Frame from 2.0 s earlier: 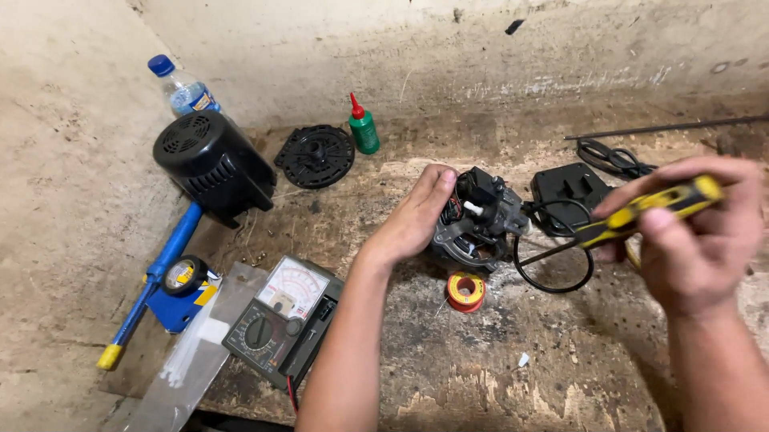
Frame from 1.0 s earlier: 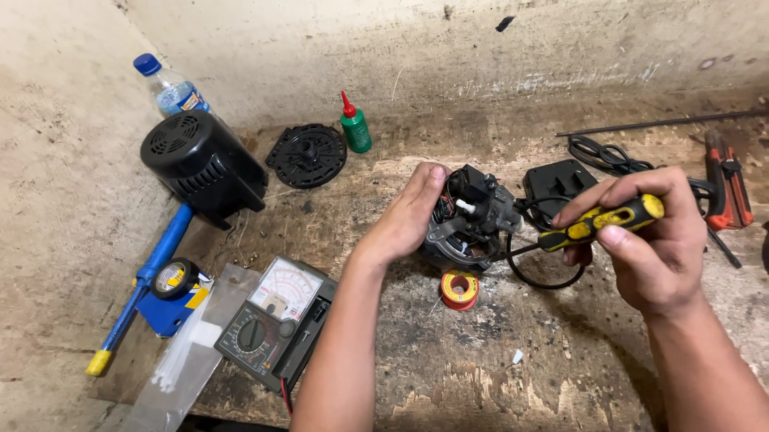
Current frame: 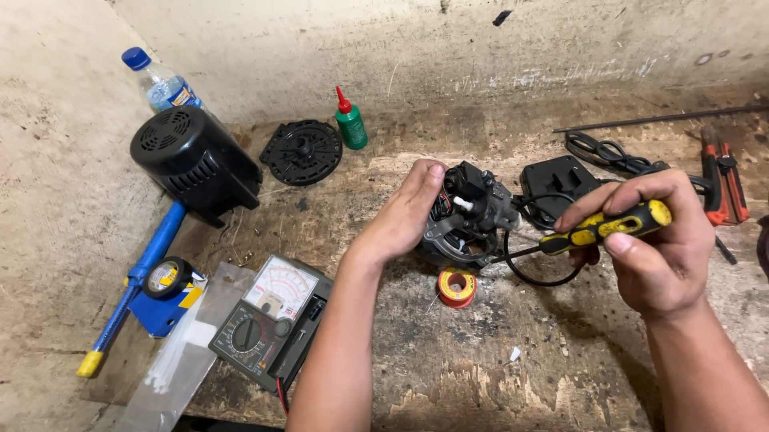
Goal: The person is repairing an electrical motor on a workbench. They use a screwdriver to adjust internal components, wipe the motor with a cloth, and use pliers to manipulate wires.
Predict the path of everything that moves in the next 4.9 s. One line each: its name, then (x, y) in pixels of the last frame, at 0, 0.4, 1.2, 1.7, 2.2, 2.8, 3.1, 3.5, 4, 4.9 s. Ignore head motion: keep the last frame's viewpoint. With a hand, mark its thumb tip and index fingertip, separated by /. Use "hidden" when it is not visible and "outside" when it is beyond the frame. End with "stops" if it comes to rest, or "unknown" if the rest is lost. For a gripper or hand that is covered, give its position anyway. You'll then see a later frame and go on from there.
yellow and black screwdriver: (596, 230) (601, 224) (588, 221) (584, 215) (585, 210) (568, 203) (559, 203) (558, 202) (561, 201) (563, 199)
right hand: (615, 235)/(622, 206) (624, 228)/(633, 202) (579, 211)/(604, 191) (571, 203)/(610, 192) (574, 221)/(593, 186) (552, 211)/(578, 184) (546, 209)/(572, 185) (546, 209)/(572, 184) (547, 208)/(573, 183) (551, 203)/(577, 183)

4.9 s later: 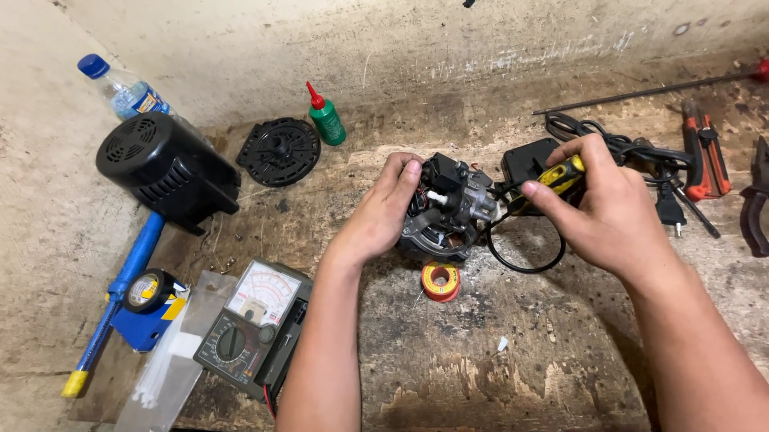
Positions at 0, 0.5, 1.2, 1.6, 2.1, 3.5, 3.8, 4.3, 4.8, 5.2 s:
left hand: (415, 165)/(400, 152) (418, 164)/(420, 159) (418, 165)/(405, 152) (417, 164)/(403, 151) (417, 165)/(401, 152) (419, 166)/(410, 152) (420, 165)/(414, 155) (418, 165)/(401, 151) (420, 165)/(426, 164) (420, 164)/(418, 157)
right hand: (528, 191)/(554, 167) (530, 191)/(555, 168) (529, 191)/(554, 168) (530, 191)/(556, 168) (529, 193)/(555, 170) (524, 193)/(546, 170) (534, 182)/(566, 166) (535, 182)/(561, 166) (511, 206)/(534, 184) (536, 184)/(563, 168)

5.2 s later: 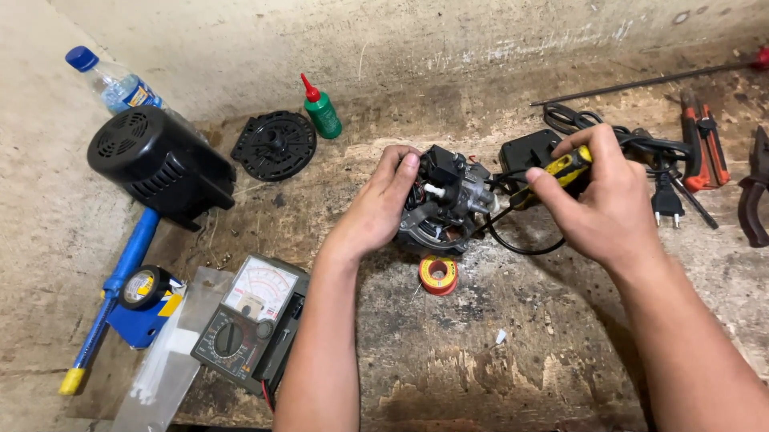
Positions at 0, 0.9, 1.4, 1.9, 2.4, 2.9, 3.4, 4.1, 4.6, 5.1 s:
yellow and black screwdriver: (548, 178) (522, 188) (539, 180) (578, 189) (594, 117) (518, 119) stops
electric fan motor: (443, 202) (444, 202) (443, 202) (442, 204) (439, 208) (434, 205) (490, 205) (516, 188) (515, 185) (510, 191)
left hand: (417, 156)/(415, 149) (419, 159)/(428, 164) (415, 157)/(396, 145) (410, 158)/(395, 146) (403, 159)/(398, 146) (400, 154)/(412, 161) (434, 183)/(430, 159) (443, 206)/(434, 213) (443, 202)/(424, 225) (443, 203)/(435, 219)
right hand: (534, 175)/(561, 159) (503, 203)/(528, 175) (522, 182)/(549, 162) (566, 162)/(592, 158) (632, 116)/(634, 103) (451, 255)/(469, 158) (509, 227)/(518, 142) (549, 192)/(545, 133) (553, 184)/(549, 128) (552, 192)/(544, 133)

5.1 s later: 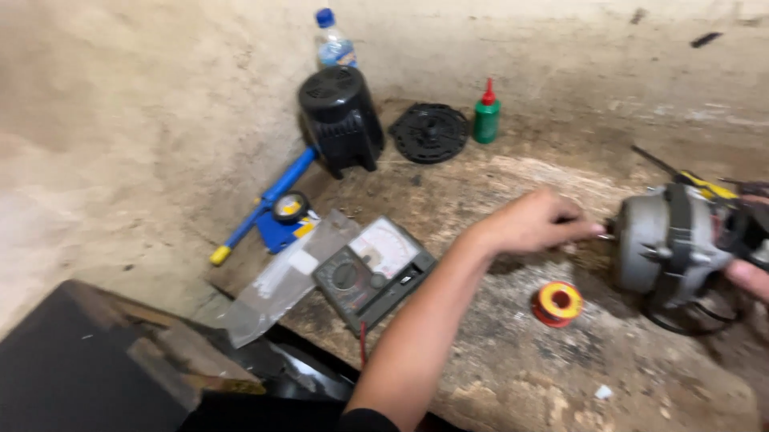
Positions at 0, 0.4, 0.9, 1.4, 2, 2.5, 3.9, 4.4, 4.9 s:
electric fan motor: (679, 250) (682, 249) (677, 249) (670, 251) (668, 253) (672, 242) (619, 212) stops
left hand: (600, 234)/(577, 247) (596, 243)/(589, 232) (594, 225)/(576, 253) (596, 248)/(597, 223) (580, 241)/(579, 238) (638, 295)/(639, 174) (637, 214)/(604, 149) (645, 240)/(588, 139) (658, 236)/(617, 122)
right hand: (729, 268)/(742, 206) (718, 267)/(746, 203) (713, 269)/(742, 202) (705, 274)/(740, 200) (703, 278)/(742, 203) (627, 249)/(643, 181) outside unknown

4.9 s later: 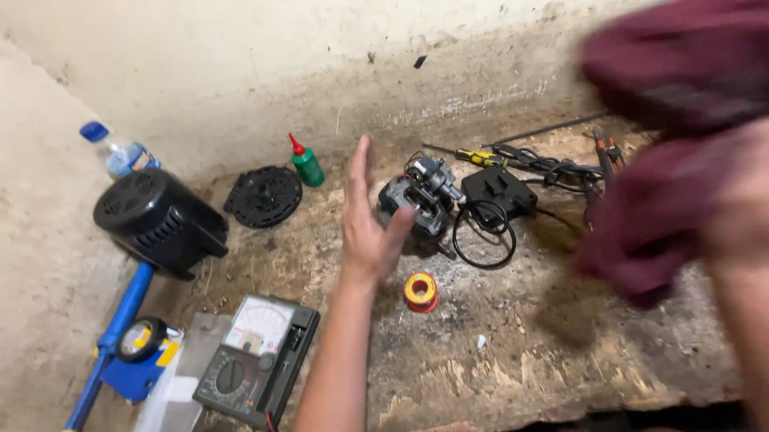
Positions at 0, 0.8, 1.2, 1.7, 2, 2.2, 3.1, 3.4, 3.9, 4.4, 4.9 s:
electric fan motor: (418, 202) (418, 202) (421, 203) (414, 230) (411, 229) (409, 232) (407, 232) (404, 234) (410, 232) stops
maroon cloth: (673, 144) (604, 222) (608, 228) stops
small black capacitor with wires: hidden hidden hidden hidden hidden hidden hidden hidden hidden (443, 205) (464, 188)
left hand: (410, 213)/(365, 141) (451, 205)/(398, 165) (437, 223)/(394, 184) (402, 254)/(376, 209) (407, 256)/(386, 185) (384, 212)/(389, 196) (378, 193)/(378, 190) (367, 192)/(374, 183) (407, 223)/(400, 189) (402, 228)/(397, 189) (412, 218)/(399, 185)
right hand: (581, 189)/(630, 57) (650, 135)/(686, 89) (496, 191)/(485, 162) (447, 261)/(445, 198) (436, 254)/(437, 209) (436, 252)/(438, 212) (439, 251)/(440, 212) (438, 251)/(439, 212) (438, 251)/(437, 210) (480, 210)/(467, 188) (448, 200)/(443, 184)

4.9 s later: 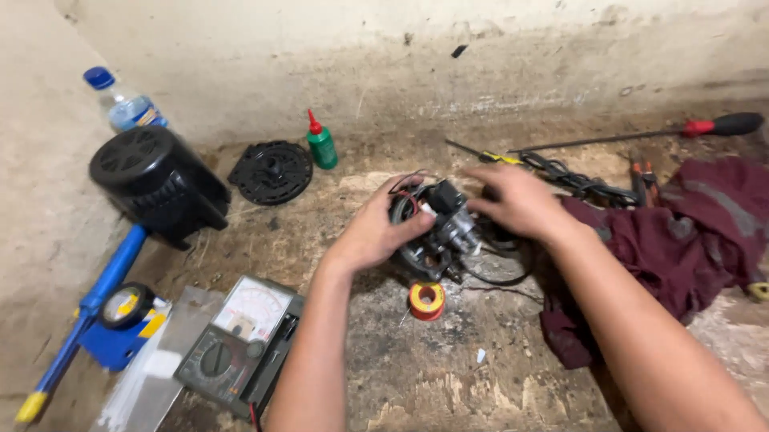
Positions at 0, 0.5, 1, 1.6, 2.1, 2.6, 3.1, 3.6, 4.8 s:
electric fan motor: (433, 228) (444, 209) (448, 189) stops
maroon cloth: (673, 246) (673, 246) (673, 246) (668, 285) (634, 255) (608, 271) (626, 256) (640, 260) (605, 266)
small black capacitor with wires: (490, 193) (618, 166) (539, 215) (453, 210) (492, 229) (477, 208) (487, 210) (482, 214) (474, 205)
left hand: (438, 220)/(425, 181) (441, 224)/(422, 185) (475, 218)/(468, 181) (480, 231)/(465, 181) (482, 221)/(505, 211) (458, 198)/(484, 191) (490, 217)/(491, 202) (475, 210)/(483, 194) (491, 226)/(473, 182)
right hand: (472, 203)/(469, 185) (630, 160)/(630, 160) (561, 204)/(557, 198) (591, 206)/(612, 186) (727, 178)/(718, 186) (636, 193)/(644, 185) (507, 227)/(512, 218) (501, 227)/(504, 216) (500, 229)/(490, 224)

